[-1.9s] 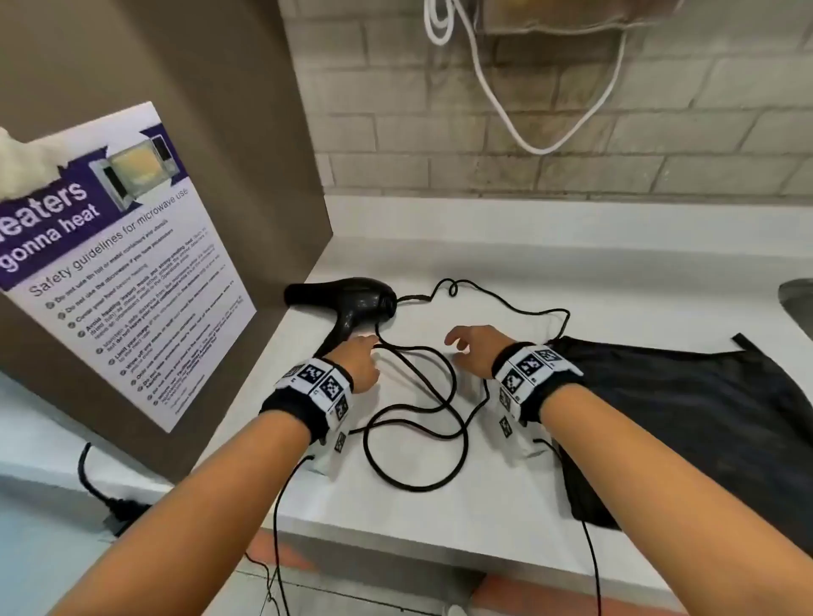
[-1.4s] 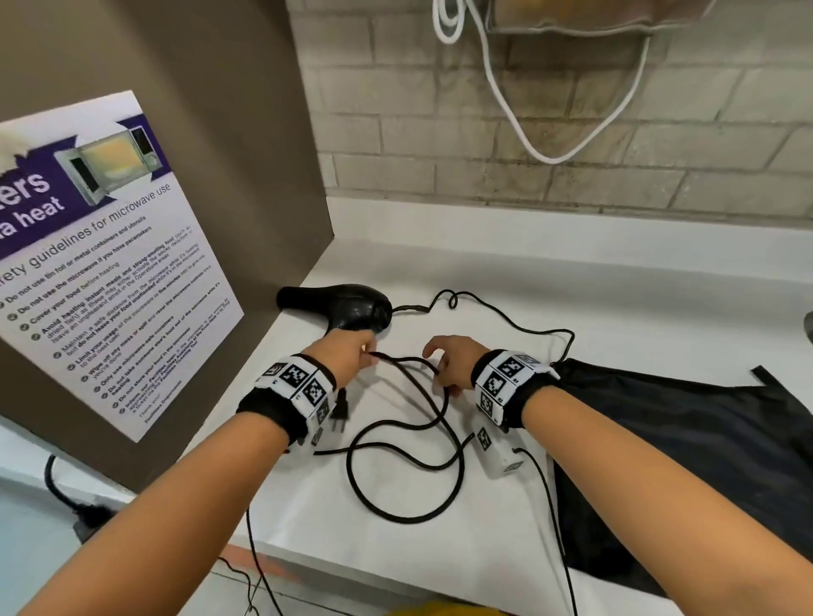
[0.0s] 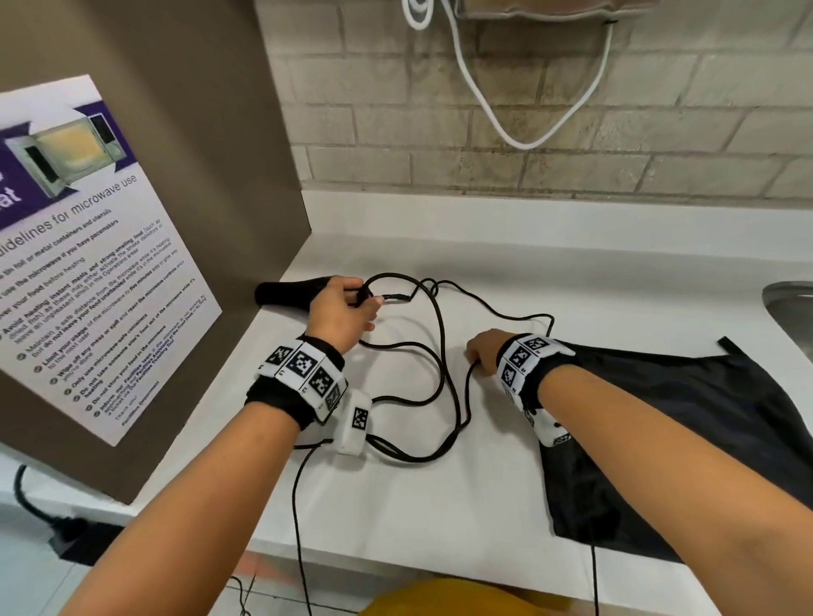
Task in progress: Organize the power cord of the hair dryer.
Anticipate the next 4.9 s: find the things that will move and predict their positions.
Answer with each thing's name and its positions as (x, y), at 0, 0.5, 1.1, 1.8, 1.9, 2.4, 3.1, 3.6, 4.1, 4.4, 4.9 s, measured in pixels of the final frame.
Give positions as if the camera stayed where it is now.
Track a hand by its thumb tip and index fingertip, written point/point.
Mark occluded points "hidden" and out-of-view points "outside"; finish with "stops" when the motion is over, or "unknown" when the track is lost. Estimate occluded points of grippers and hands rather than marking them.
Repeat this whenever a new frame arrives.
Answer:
black power cord with plug: (432, 377) (444, 375) (440, 375) (451, 356) (450, 356) (439, 370) (418, 333) (410, 335) (427, 313) (479, 297) (481, 304)
left hand: (378, 296)/(361, 283) (441, 308)/(447, 316) (413, 301)/(411, 313) (487, 395)/(489, 376) (488, 391)/(481, 364) (421, 333)/(419, 333) (378, 192)/(388, 185) (383, 236)/(391, 230) (409, 212)/(417, 205) (420, 184)/(431, 192) (419, 262)/(421, 259)
right hand: (479, 369)/(476, 360) (451, 293)/(446, 296) (509, 306)/(514, 323) (476, 265)/(467, 256) (477, 262)/(468, 251) (476, 272)/(468, 270) (487, 323)/(514, 339) (450, 307)/(436, 304) (501, 261)/(506, 248) (566, 271)/(583, 263) (508, 305)/(514, 305)

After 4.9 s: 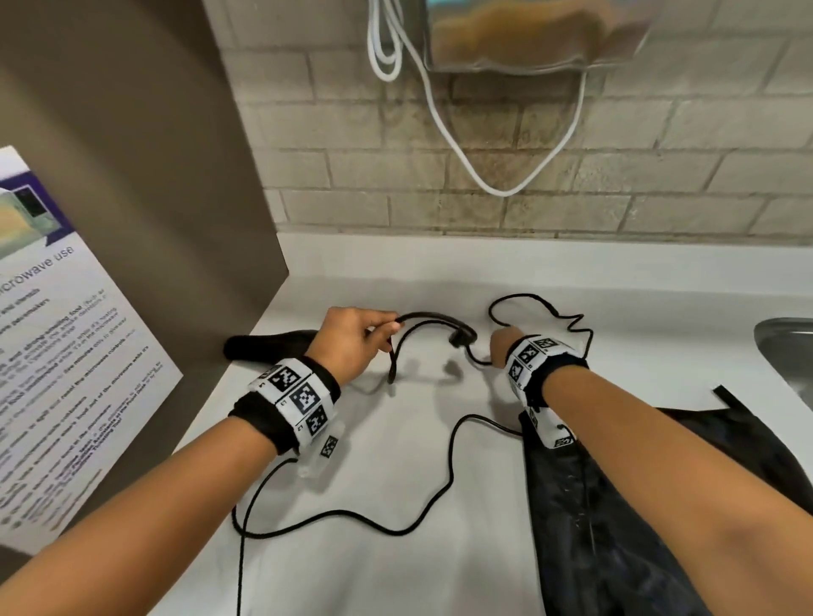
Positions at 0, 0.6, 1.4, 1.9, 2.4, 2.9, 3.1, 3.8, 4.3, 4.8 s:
black hair dryer: (290, 345) (290, 345) (219, 385) (265, 396) (283, 396) (282, 392) (272, 399) (242, 389) (229, 370) (186, 365)
black power cord with plug: (464, 362) (446, 411) (451, 360) (418, 393) (389, 326) (383, 317) (388, 310) (371, 325) (350, 326) (334, 283)
left hand: (394, 322)/(398, 316) (384, 405)/(396, 387) (291, 376)/(285, 375) (329, 351)/(325, 316) (319, 314)/(309, 271) (374, 255)/(366, 265) (362, 240)/(361, 284) (247, 216)/(287, 212) (295, 203)/(340, 217) (275, 192)/(324, 256)
right hand: (494, 355)/(500, 353) (426, 352)/(425, 340) (295, 403)/(284, 362) (354, 334)/(347, 333) (404, 298)/(390, 310) (382, 259)/(365, 256) (387, 236)/(382, 234) (377, 327)/(382, 332) (321, 298)/(292, 299) (300, 208)/(323, 233)

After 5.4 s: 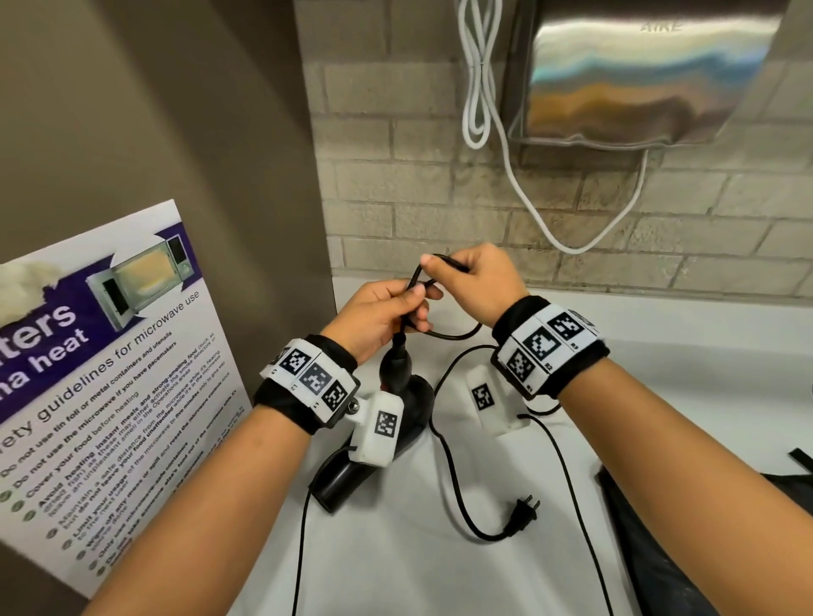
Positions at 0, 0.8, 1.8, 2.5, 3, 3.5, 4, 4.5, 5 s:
black power cord with plug: (438, 335) (434, 332) (439, 339) (446, 339) (448, 341) (424, 323) (418, 339) (441, 331) (435, 326)
left hand: (417, 283)/(438, 296) (414, 266)/(440, 289) (413, 249)/(449, 287) (421, 271)/(444, 306) (421, 275)/(444, 305) (357, 267)/(392, 264) (367, 266)/(376, 261) (420, 263)/(457, 304) (418, 277)/(437, 293)
right hand: (419, 254)/(453, 295) (442, 261)/(432, 266) (415, 275)/(443, 278) (443, 268)/(449, 283) (446, 274)/(449, 300) (466, 369)/(459, 363) (463, 383)/(444, 364) (423, 277)/(421, 245) (436, 264)/(437, 286)

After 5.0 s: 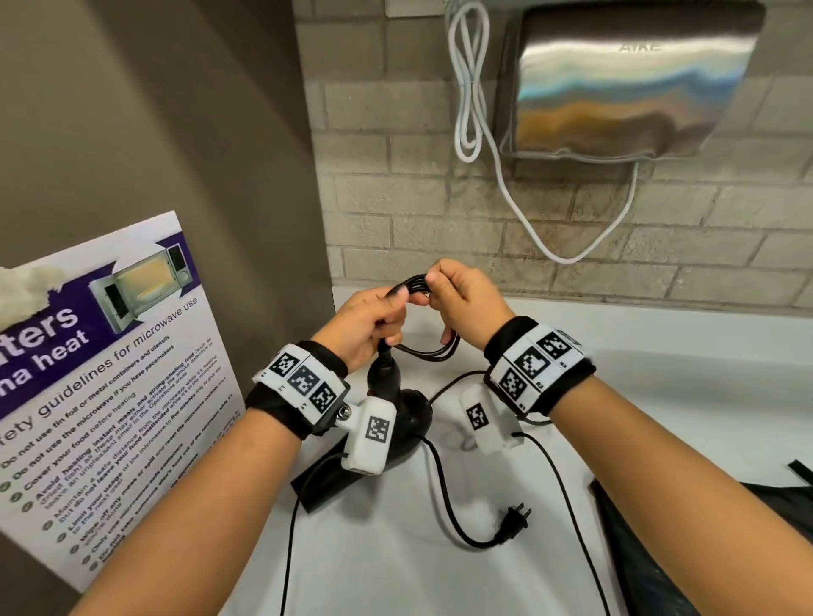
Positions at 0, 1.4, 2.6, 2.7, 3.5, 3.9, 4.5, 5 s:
black power cord with plug: (426, 333) (394, 318) (426, 334) (419, 331) (432, 331) (424, 329) (420, 312) (412, 312)
left hand: (407, 285)/(425, 300) (344, 275)/(380, 268) (420, 276)/(454, 294) (409, 262)/(455, 306) (406, 270)/(426, 313) (393, 277)/(421, 301) (408, 273)/(398, 294) (381, 255)/(401, 287)
right hand: (425, 273)/(425, 294) (458, 407)/(433, 348) (431, 337)/(399, 338) (431, 309)/(398, 295) (430, 293)/(425, 283) (427, 318)/(426, 286) (419, 314)/(432, 324) (413, 307)/(417, 288)

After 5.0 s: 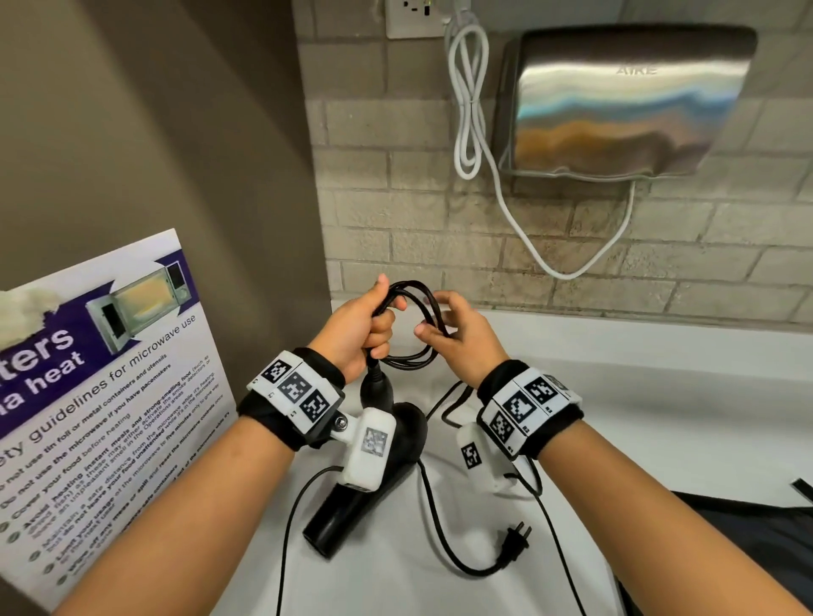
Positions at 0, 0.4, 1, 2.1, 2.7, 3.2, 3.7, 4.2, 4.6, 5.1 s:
black power cord with plug: (413, 329) (419, 335) (420, 343) (417, 346) (420, 350) (405, 328) (392, 321) (390, 336) (417, 338) (417, 351)
left hand: (382, 272)/(402, 305) (402, 284)/(415, 310) (397, 290)/(420, 317) (407, 290)/(420, 321) (408, 285)/(401, 323) (367, 278)/(378, 302) (346, 277)/(374, 275) (389, 285)/(396, 272) (418, 285)/(439, 328) (401, 276)/(423, 326)
right hand: (414, 324)/(417, 305) (442, 319)/(418, 256) (425, 308)/(413, 282) (425, 300)/(423, 287) (415, 298)/(408, 283) (435, 329)/(429, 347) (423, 373)/(423, 353) (427, 402)/(408, 381) (418, 311)/(421, 299) (428, 311)/(419, 309)

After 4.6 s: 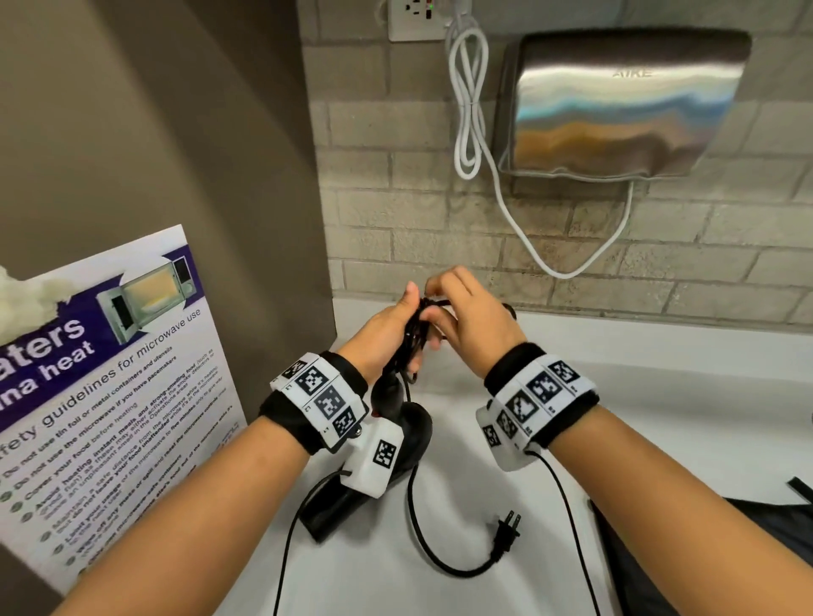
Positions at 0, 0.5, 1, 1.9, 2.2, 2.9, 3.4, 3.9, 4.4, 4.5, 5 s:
black hair dryer: (387, 455) (391, 451) (390, 451) (392, 461) (393, 468) (393, 467) (401, 459) (405, 461) stops
black power cord with plug: (415, 333) (416, 346) (422, 332) (432, 347) (437, 347) (451, 351) (463, 348) (468, 345) (455, 341) (448, 339) (439, 341)
left hand: (417, 281)/(437, 323) (400, 273)/(422, 321) (389, 284)/(425, 310) (408, 284)/(415, 323) (412, 287)/(420, 328) (414, 280)/(425, 324) (424, 281)/(442, 322) (453, 337)/(458, 323) (439, 323)/(440, 318) (434, 321)/(435, 314) (436, 313)/(432, 316)
right hand: (417, 307)/(420, 295) (426, 307)/(418, 306) (427, 283)/(420, 285) (474, 433)/(465, 439) (485, 562)/(473, 551) (543, 397)/(541, 409) (454, 346)/(458, 340) (453, 336)/(453, 322) (512, 327)/(505, 298) (509, 345)/(503, 322) (474, 356)/(463, 349)

